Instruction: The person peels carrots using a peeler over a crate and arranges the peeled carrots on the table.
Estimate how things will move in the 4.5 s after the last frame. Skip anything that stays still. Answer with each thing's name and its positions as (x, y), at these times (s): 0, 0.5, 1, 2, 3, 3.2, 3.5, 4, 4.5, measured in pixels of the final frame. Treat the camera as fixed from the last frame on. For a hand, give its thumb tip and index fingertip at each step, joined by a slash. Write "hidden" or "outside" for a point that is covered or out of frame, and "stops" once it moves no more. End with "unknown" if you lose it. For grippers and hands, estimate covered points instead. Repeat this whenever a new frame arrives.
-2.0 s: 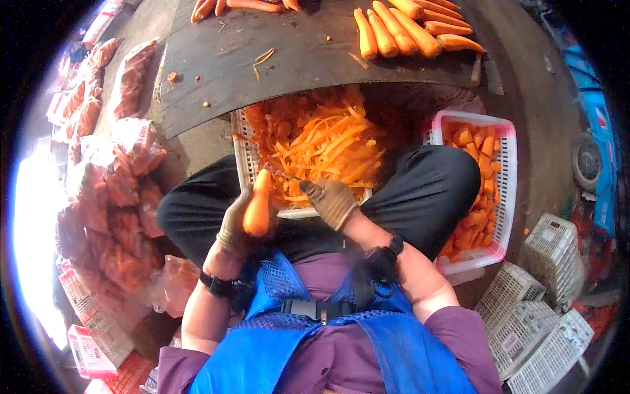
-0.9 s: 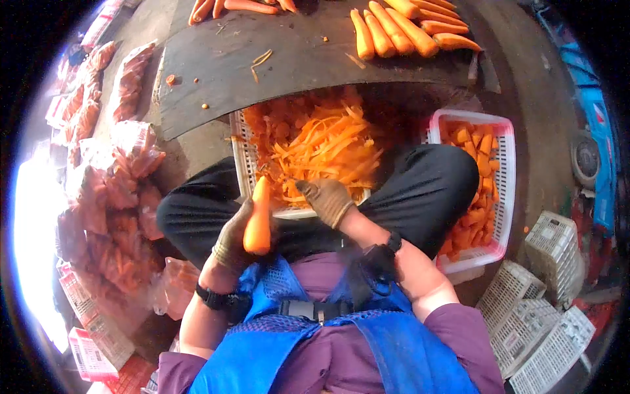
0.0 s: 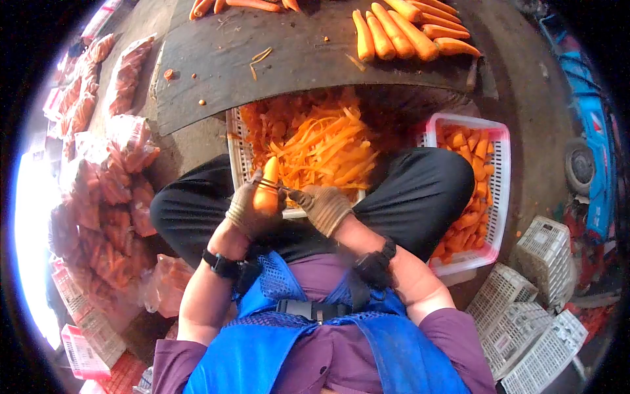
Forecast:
short orange carrot: (267, 188) (251, 203) (266, 189) (258, 173) (263, 171) (266, 204) (251, 191) (256, 206) (264, 218)
metal vegetable peeler: (279, 187) (276, 180) (280, 189) (270, 188) (275, 185) (291, 178) (271, 181) (283, 171) (294, 165)
left hand: (259, 169)/(276, 177) (242, 181)/(263, 187) (258, 166)/(278, 179) (251, 157)/(267, 160) (253, 156)/(270, 160) (258, 180)/(278, 190) (239, 171)/(261, 181) (249, 189)/(269, 199) (260, 195)/(277, 213)
right hand: (291, 195)/(305, 200) (290, 190)/(307, 203) (291, 193)/(307, 202) (286, 198)/(303, 204) (288, 195)/(304, 201) (299, 184)/(313, 191) (288, 192)/(304, 202) (294, 178)/(307, 190) (306, 175)/(316, 187)

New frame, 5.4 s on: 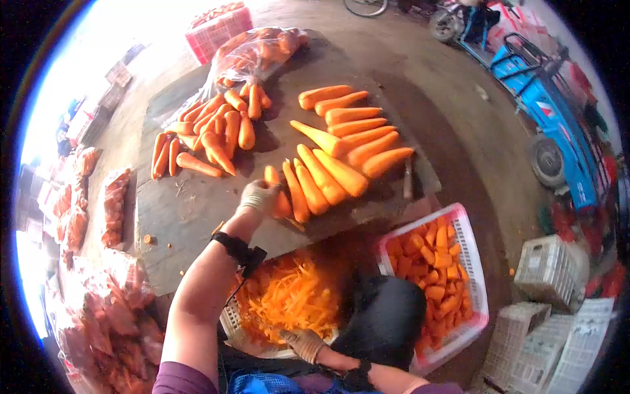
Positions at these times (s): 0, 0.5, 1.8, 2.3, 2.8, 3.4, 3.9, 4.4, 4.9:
long orange carrot: (218, 153) (218, 159) (253, 334) (253, 331) (254, 347) (246, 333) (256, 370) (245, 331) (258, 372)
metal vegetable peeler: (276, 330) (273, 319) (259, 345) (256, 352) (260, 354) (258, 349) (272, 339) (256, 346) (270, 331)
left hand: (280, 184)/(274, 189) (217, 156)/(220, 148) (230, 331)/(246, 331) (234, 328)/(247, 327) (239, 343)/(253, 343) (233, 331)/(247, 331) (246, 361)/(261, 366) (229, 327)/(247, 329) (246, 362)/(264, 367)
right hand: (280, 333)/(289, 344) (286, 336)/(285, 328) (269, 356)/(286, 357) (265, 361)/(285, 359) (268, 360)/(287, 357) (272, 357)/(289, 356) (277, 345)/(287, 344) (270, 355)/(287, 355) (277, 339)/(290, 340)

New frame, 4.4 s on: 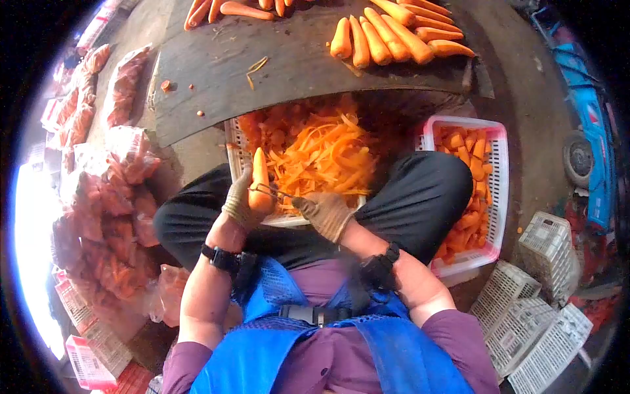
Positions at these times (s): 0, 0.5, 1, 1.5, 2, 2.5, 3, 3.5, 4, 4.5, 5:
long orange carrot: (260, 182) (268, 230) (262, 184) (272, 243) (263, 179) (266, 232) (260, 183) (265, 170) (271, 177) (257, 225) (264, 173)
metal vegetable peeler: (276, 191) (294, 179) (277, 195) (295, 178) (276, 196) (290, 182) (277, 192) (280, 187) (279, 195) (285, 172) (276, 193)
left hand: (248, 164)/(268, 171) (262, 205)/(281, 219) (252, 164)/(270, 170) (266, 217)/(288, 233) (254, 161)/(271, 161) (260, 209)/(278, 221) (255, 166)/(271, 172) (258, 153)/(274, 154) (262, 159)/(280, 166) (249, 205)/(272, 219) (255, 157)/(271, 163)
right hand: (294, 201)/(309, 211) (303, 186)/(313, 197) (292, 204)/(309, 211) (303, 186)/(315, 198) (293, 206)/(308, 212) (300, 188)/(313, 197) (293, 201)/(309, 210) (296, 198)/(308, 207) (295, 205)/(307, 207) (301, 183)/(311, 195) (293, 201)/(307, 210)

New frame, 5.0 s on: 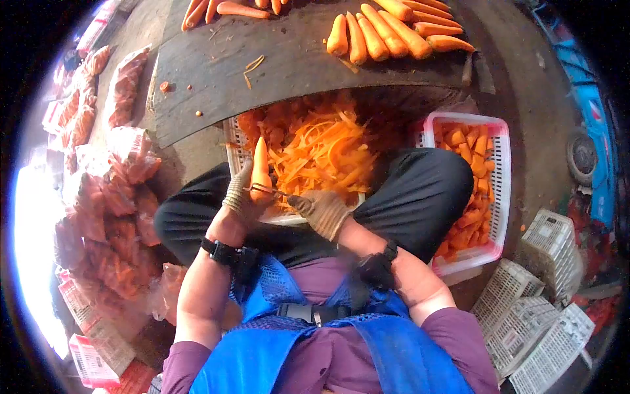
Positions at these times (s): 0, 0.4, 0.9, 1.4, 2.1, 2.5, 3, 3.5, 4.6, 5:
long orange carrot: (261, 172) (267, 215) (252, 192) (263, 176) (249, 205) (260, 174) (254, 243) (255, 180) (255, 180) (266, 186)
metal vegetable peeler: (273, 192) (287, 190) (278, 189) (273, 200) (276, 189) (273, 195) (284, 179) (272, 192) (273, 190) (279, 189)
left hand: (252, 157)/(268, 161) (261, 191)/(278, 202) (243, 172)/(261, 180) (253, 160)/(271, 162) (238, 183)/(260, 194) (249, 159)/(267, 164) (242, 218)/(266, 234) (252, 165)/(266, 168) (248, 165)/(262, 170) (258, 166)/(275, 176)
right hand: (290, 200)/(304, 208) (297, 192)/(306, 199) (291, 196)/(308, 207) (286, 206)/(303, 211) (291, 198)/(307, 208) (288, 203)/(303, 211) (296, 186)/(306, 194) (289, 200)/(304, 210) (288, 199)/(303, 208) (292, 197)/(304, 204)

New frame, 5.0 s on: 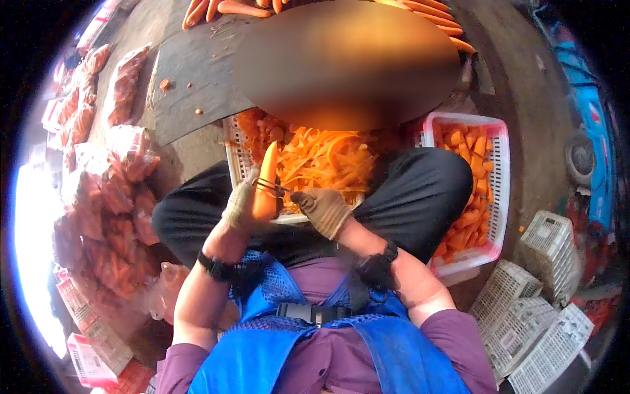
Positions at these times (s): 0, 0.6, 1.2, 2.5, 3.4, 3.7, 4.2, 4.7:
long orange carrot: (266, 184) (257, 190) (272, 206) (238, 218) (259, 177) (249, 173) (253, 176) (242, 169)
metal vegetable peeler: (279, 188) (279, 184) (294, 178) (279, 170) (270, 187) (287, 185) (284, 174) (281, 176)
left hand: (258, 164)/(275, 174) (249, 172)/(265, 177) (269, 178)/(285, 194) (224, 199)/(248, 213) (245, 161)/(264, 163) (231, 156)/(254, 158) (242, 168)/(259, 162) (240, 165)/(246, 164)
right hand: (292, 195)/(303, 203) (293, 193)/(307, 207) (300, 185)/(307, 191) (291, 180)/(307, 194) (283, 200)/(300, 209) (295, 192)/(303, 206) (298, 188)/(308, 201) (293, 191)/(306, 202)

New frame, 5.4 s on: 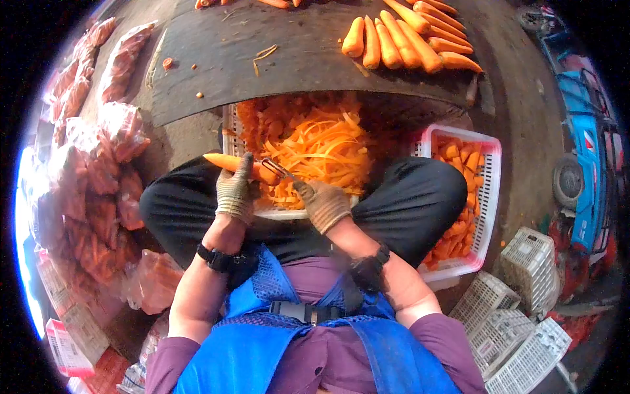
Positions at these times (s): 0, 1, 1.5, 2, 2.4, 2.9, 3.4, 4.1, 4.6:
long orange carrot: (245, 167) (235, 192) (248, 189) (256, 195) (249, 199) (258, 196) (254, 225) (348, 14) (364, 6)
metal vegetable peeler: (281, 171) (286, 163) (277, 178) (270, 192) (274, 181) (273, 179) (298, 157) (300, 160) (305, 172)
left hand: (248, 154)/(251, 161) (221, 181)/(240, 170) (237, 168)/(257, 173) (248, 171)/(266, 179) (240, 176)/(261, 182) (247, 175)/(266, 183) (254, 203)/(264, 220) (352, 27)/(341, 24) outside
right hand: (294, 184)/(308, 194) (305, 178)/(311, 194) (295, 189)/(309, 201) (287, 200)/(304, 203) (292, 195)/(306, 200) (292, 190)/(307, 194) (310, 172)/(319, 186) (314, 174)/(312, 187) (310, 188)/(305, 178)

